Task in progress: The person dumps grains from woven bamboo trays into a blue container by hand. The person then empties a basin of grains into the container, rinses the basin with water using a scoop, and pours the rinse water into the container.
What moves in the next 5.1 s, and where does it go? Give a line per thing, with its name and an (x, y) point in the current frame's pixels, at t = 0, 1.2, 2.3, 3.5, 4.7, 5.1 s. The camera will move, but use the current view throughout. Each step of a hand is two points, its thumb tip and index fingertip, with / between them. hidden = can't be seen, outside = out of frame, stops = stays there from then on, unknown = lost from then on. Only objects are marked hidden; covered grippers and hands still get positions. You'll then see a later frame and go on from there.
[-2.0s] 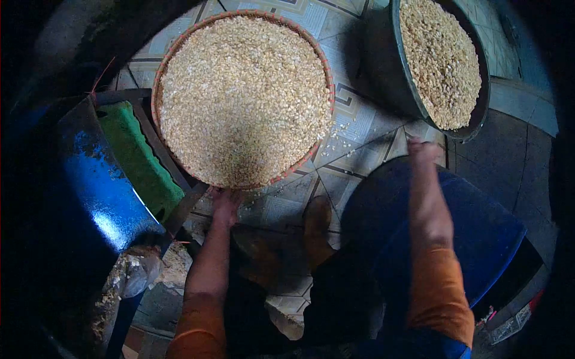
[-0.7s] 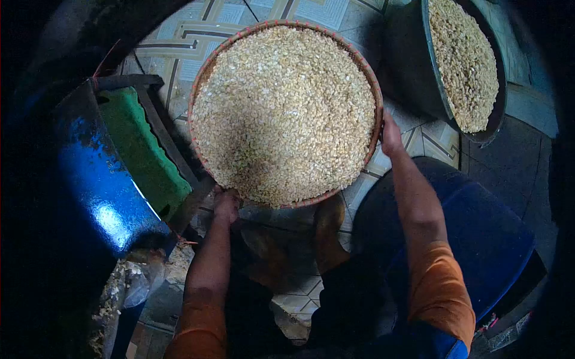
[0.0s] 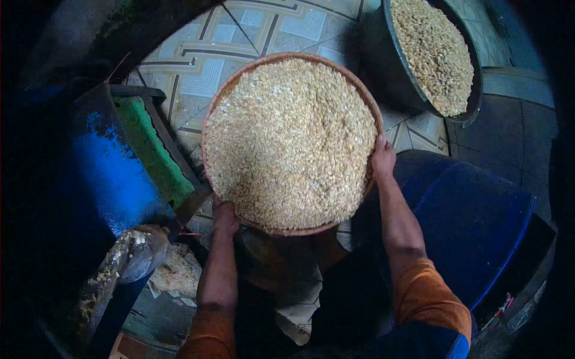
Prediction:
large woven bamboo tray: (292, 144) (317, 163) (326, 195) (272, 229) (303, 249) (305, 260)
left hand: (234, 203)/(230, 187) (219, 228)/(208, 198) (203, 208)/(203, 175) (162, 140)/(174, 132) (123, 73)/(140, 92) (103, 111)/(133, 103)
right hand: (379, 133)/(378, 140) (424, 169)/(413, 174) (444, 240)/(430, 240) (387, 260)/(377, 262) (407, 280)/(403, 285) (418, 285)/(415, 287)

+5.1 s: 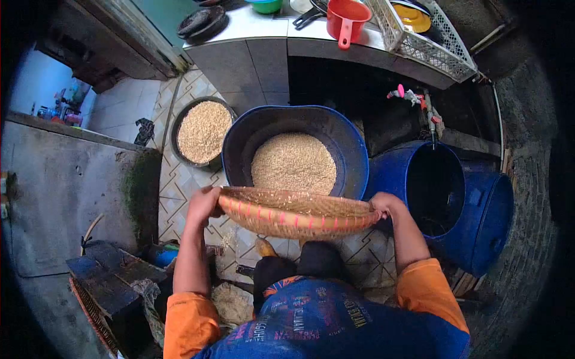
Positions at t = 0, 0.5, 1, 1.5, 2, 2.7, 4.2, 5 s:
large woven bamboo tray: (298, 213) (302, 220) (303, 228) (263, 237) (264, 232) (340, 197) (333, 182) (331, 185)
left hand: (219, 187)/(219, 187) (226, 234)/(228, 224) (257, 270)/(230, 250) (252, 299)/(218, 293) (256, 299)/(226, 296) (280, 237)/(279, 227) (299, 211)/(288, 213) (297, 218)/(280, 217)
right hand: (373, 210)/(374, 213) (386, 196)/(384, 183) (380, 190)/(381, 178) (349, 164)/(346, 155) (355, 213)/(357, 184) (379, 224)/(387, 219) (387, 198)/(374, 199) (387, 202)/(374, 201)

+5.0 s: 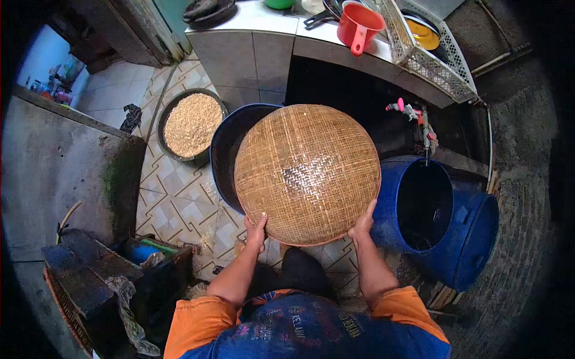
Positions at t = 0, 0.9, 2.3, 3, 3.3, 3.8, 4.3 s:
large woven bamboo tray: (307, 175) (238, 249) (319, 208) (309, 183) (305, 198) (302, 194) (296, 202)
left hand: (266, 212)/(251, 210) (152, 276)/(175, 256) (241, 215)/(258, 211) (237, 216)/(237, 212) (237, 218)/(240, 216) (238, 219)/(237, 218) (235, 221)/(233, 220)
right hand: (377, 198)/(362, 196) (298, 293)/(324, 273) (371, 225)/(363, 210) (384, 214)/(371, 211) (375, 218)/(362, 219) (371, 225)/(360, 223) (365, 228)/(354, 225)

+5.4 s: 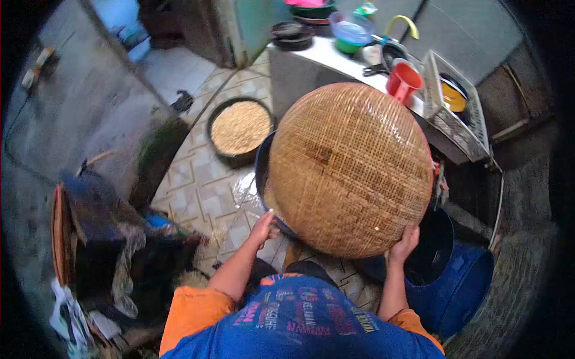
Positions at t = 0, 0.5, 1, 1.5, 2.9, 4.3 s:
large woven bamboo tray: (350, 171) (382, 172) (388, 173) (424, 186) hidden hidden
left hand: (270, 210)/(271, 210) (265, 281)/(263, 281) (288, 308)/(286, 308) (279, 321)/(273, 318) (302, 346)/(292, 340) (304, 342)/(300, 338)
right hand: (411, 221)/(407, 216) (421, 196)/(429, 191) (434, 189)/(443, 175) (469, 200)/(480, 172) unknown

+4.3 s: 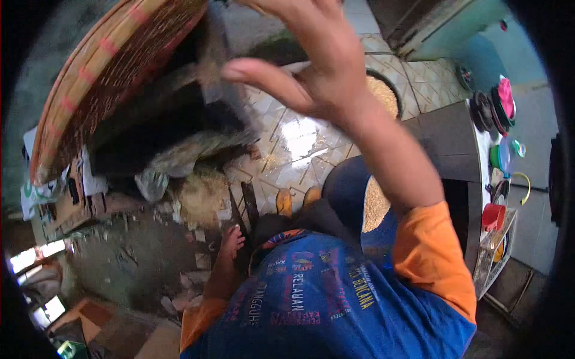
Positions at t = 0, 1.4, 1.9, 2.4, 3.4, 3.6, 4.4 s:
large woven bamboo tray: (112, 81) (112, 42) outside hidden (102, 60) stops
small red-rimmed bamboo tray: hidden hidden (122, 43) (49, 101) hidden (464, 54) (373, 103)
left hand: (238, 223)/(237, 225) (115, 130)/(79, 130) (122, 84)/(107, 75) (44, 185)/(33, 182) unknown
right hand: (243, 66)/(255, 8) (134, 51)/(101, 20) unknown

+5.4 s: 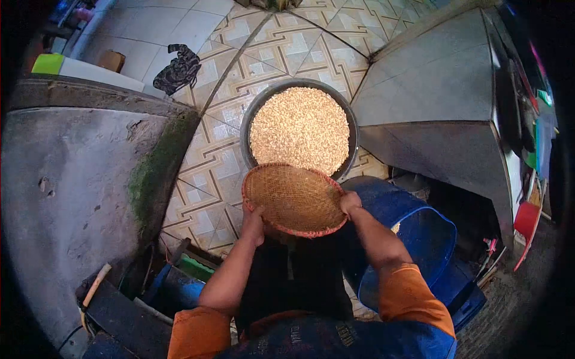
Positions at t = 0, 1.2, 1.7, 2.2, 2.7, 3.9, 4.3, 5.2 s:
small red-rimmed bamboo tray: (295, 200) (296, 191) (295, 191) (296, 192) (295, 191) (296, 188) (297, 190) (280, 233)
left hand: (264, 205)/(255, 195) (268, 207)/(256, 198) (266, 209)/(256, 200) (269, 208)/(258, 199) (268, 205)/(256, 195) (267, 202)/(258, 193) (264, 191)/(258, 184) (216, 244)/(213, 216)
right hand: (343, 200)/(342, 196) (299, 160)/(299, 158) (280, 109)/(283, 114) (318, 113)/(320, 113) (295, 154)/(295, 154) (323, 151)/(328, 146) (335, 171)/(338, 173) (360, 228)/(361, 220)

